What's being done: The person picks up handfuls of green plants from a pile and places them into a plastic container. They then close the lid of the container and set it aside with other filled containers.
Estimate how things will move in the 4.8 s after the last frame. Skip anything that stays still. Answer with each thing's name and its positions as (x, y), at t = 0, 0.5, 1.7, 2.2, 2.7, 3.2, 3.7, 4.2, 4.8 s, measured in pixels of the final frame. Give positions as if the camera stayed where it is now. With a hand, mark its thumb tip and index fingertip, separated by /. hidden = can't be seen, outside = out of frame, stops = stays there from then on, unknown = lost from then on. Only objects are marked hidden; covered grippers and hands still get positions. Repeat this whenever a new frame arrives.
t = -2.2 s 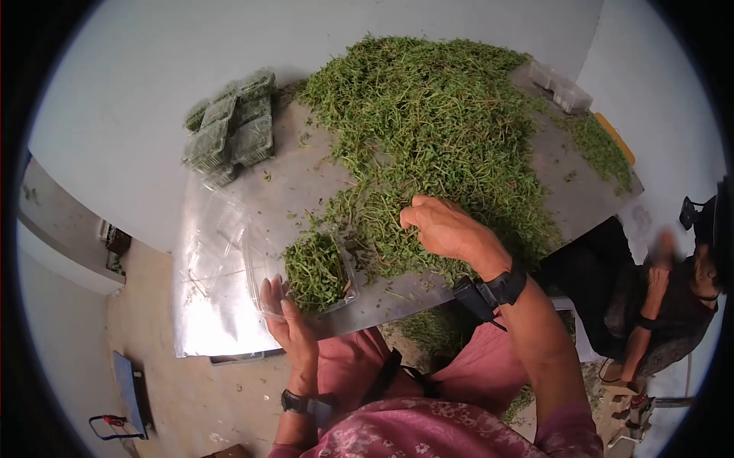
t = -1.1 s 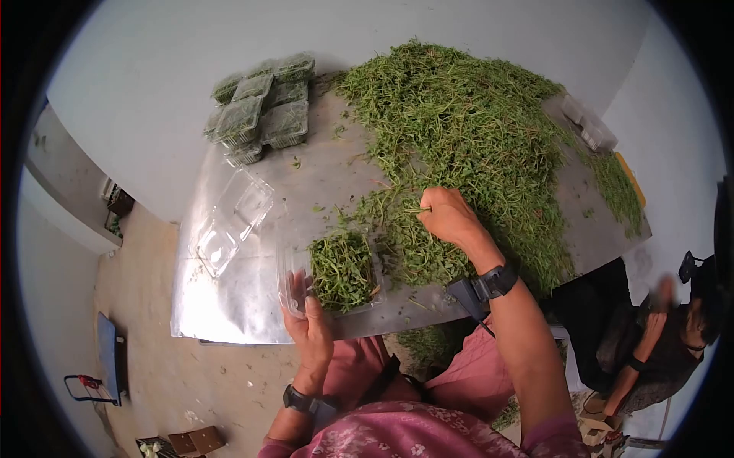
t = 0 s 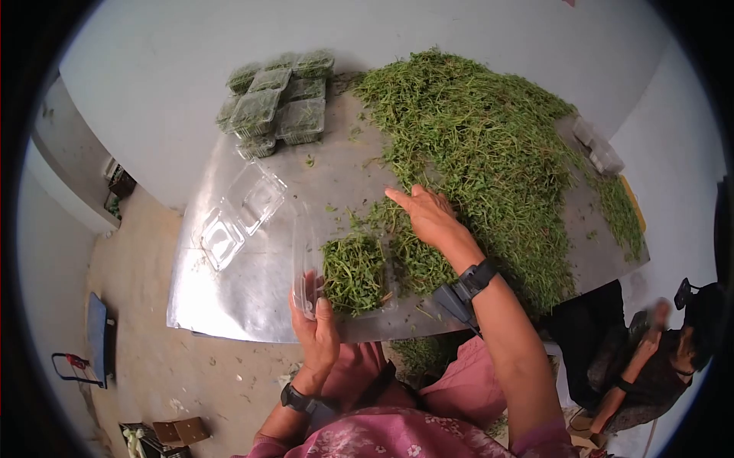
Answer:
handful of green plants: (428, 212) (435, 186) (482, 214) (469, 210) (461, 233) (463, 241) (452, 244) (411, 234) (419, 217)
right hand: (415, 210)/(406, 195) (441, 191)/(441, 184) (482, 221)/(493, 225) (469, 216)/(482, 223) (459, 248)/(463, 230) (466, 249)/(462, 234) (457, 253)/(450, 239) (428, 241)/(413, 225) (408, 231)/(410, 221)

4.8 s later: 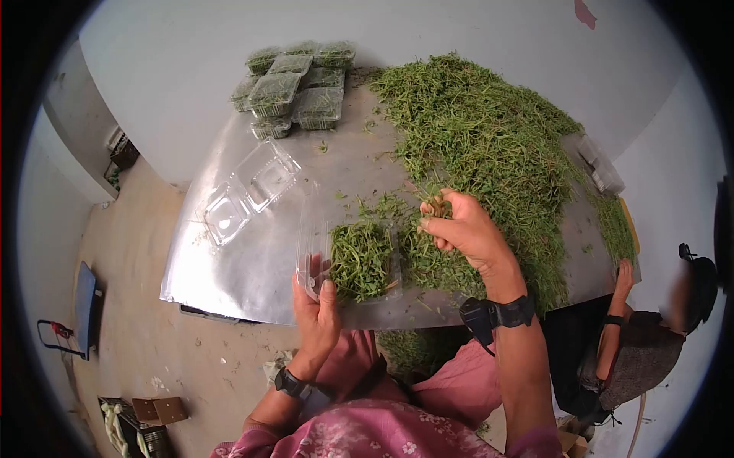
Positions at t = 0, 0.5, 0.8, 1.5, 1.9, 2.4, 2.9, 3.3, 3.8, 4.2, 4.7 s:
clear plastic clamshell container of greens: (360, 261) (360, 260) (359, 260) (359, 261) (361, 258) (362, 260) (366, 258) (364, 259) (373, 294) (358, 335) (369, 295)
handful of green plants: (434, 208) (388, 241) (371, 250) hidden hidden hidden hidden hidden hidden hidden hidden
left hand: (328, 282)/(310, 257) (328, 282)/(308, 255) (329, 282)/(311, 256) (330, 282)/(309, 256) (336, 285)/(310, 254) (339, 288)/(311, 257) (371, 305)/(338, 260) (361, 295)/(346, 267) (316, 292)/(316, 275) (314, 319)/(317, 323) (335, 275)/(329, 275)
right hand: (422, 220)/(423, 212) (392, 252)/(395, 223) (383, 248)/(377, 239) (396, 246)/(394, 239) (387, 250)/(382, 248) (399, 254)/(384, 241) (408, 228)/(414, 225) (382, 260)/(390, 255) (392, 283)/(392, 267) (372, 326)/(367, 306) (385, 286)/(380, 267)

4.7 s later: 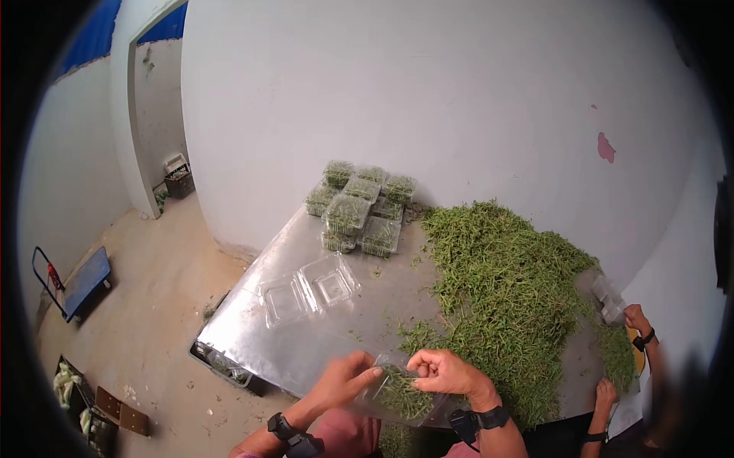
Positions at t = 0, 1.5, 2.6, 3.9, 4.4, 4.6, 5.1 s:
clear plastic clamshell container of greens: (400, 390) (405, 406) (391, 392) (388, 383) (392, 395) stops
left hand: (380, 371)/(372, 371) (368, 390)/(364, 393) (354, 386)/(350, 387) (346, 387)/(346, 385) (346, 382)/(345, 387) (351, 374)/(350, 379) (358, 367)/(354, 374)
right hand: (413, 386)/(412, 372) (414, 396)/(411, 378) (420, 375)/(424, 371) (415, 376)/(422, 369) (418, 376)/(425, 373) (416, 371)/(423, 368) (415, 367)/(422, 369)

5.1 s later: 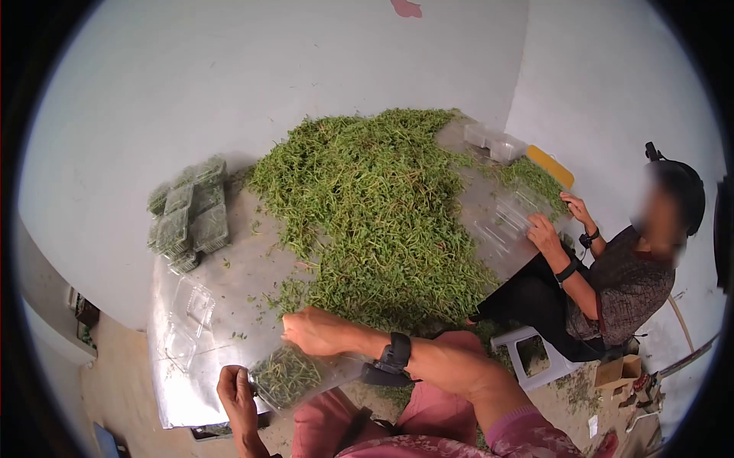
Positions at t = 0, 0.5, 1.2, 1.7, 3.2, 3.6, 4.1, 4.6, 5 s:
clear plastic clamshell container of greens: (286, 376) (295, 375) (286, 313) (289, 306) (209, 197) (208, 192) stops
left hand: (242, 369)/(246, 377) (249, 371)/(254, 373) (240, 379)/(230, 371) (245, 387)/(234, 379) (219, 383)/(210, 374) (219, 383)/(211, 374) (226, 385)/(216, 378) (228, 387)/(219, 378) (206, 372)/(196, 363)
right hand: (285, 338)/(297, 333) (292, 336)/(305, 337) (311, 289)/(315, 298) (312, 289)/(315, 298) (217, 199)/(216, 204) (212, 201)/(215, 199) (233, 237)/(235, 234) (289, 302)/(286, 302) (299, 306)/(294, 307)

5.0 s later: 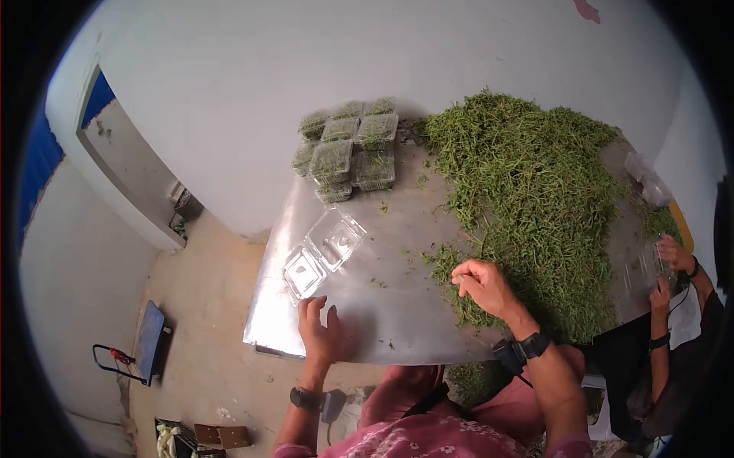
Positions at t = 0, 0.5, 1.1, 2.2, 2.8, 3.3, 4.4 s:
empty clear plastic clamshell container: (323, 253) (323, 253) (321, 253) (400, 309) (406, 315) (406, 312) (401, 304)
left hand: (331, 310)/(325, 299) (336, 287)/(326, 262) (338, 289)/(340, 266) (412, 351)/(423, 341) (418, 359)/(432, 351) (425, 359)/(438, 348) (401, 320)/(390, 300)
right hand: (462, 279)/(456, 278) (473, 279)/(467, 278) (461, 293)/(456, 292) (451, 296)/(451, 296) (456, 311)/(459, 308) (455, 310)/(461, 306) (444, 311)/(454, 316)

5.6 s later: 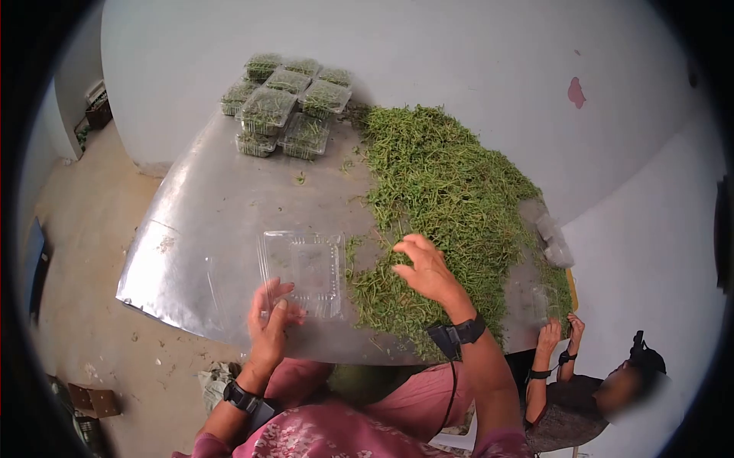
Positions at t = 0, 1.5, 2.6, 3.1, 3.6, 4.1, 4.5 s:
empty clear plastic clamshell container: (281, 279) (292, 281) (303, 286) stops
left hand: (282, 300)/(278, 279) (291, 304)/(287, 285) (298, 308)/(298, 292) stops
right hand: (396, 272)/(398, 250) (479, 217)/(510, 185) (484, 257)/(494, 236) (524, 225)/(541, 213) (480, 236)/(496, 213) (470, 249)/(479, 218) (497, 230)/(509, 224)

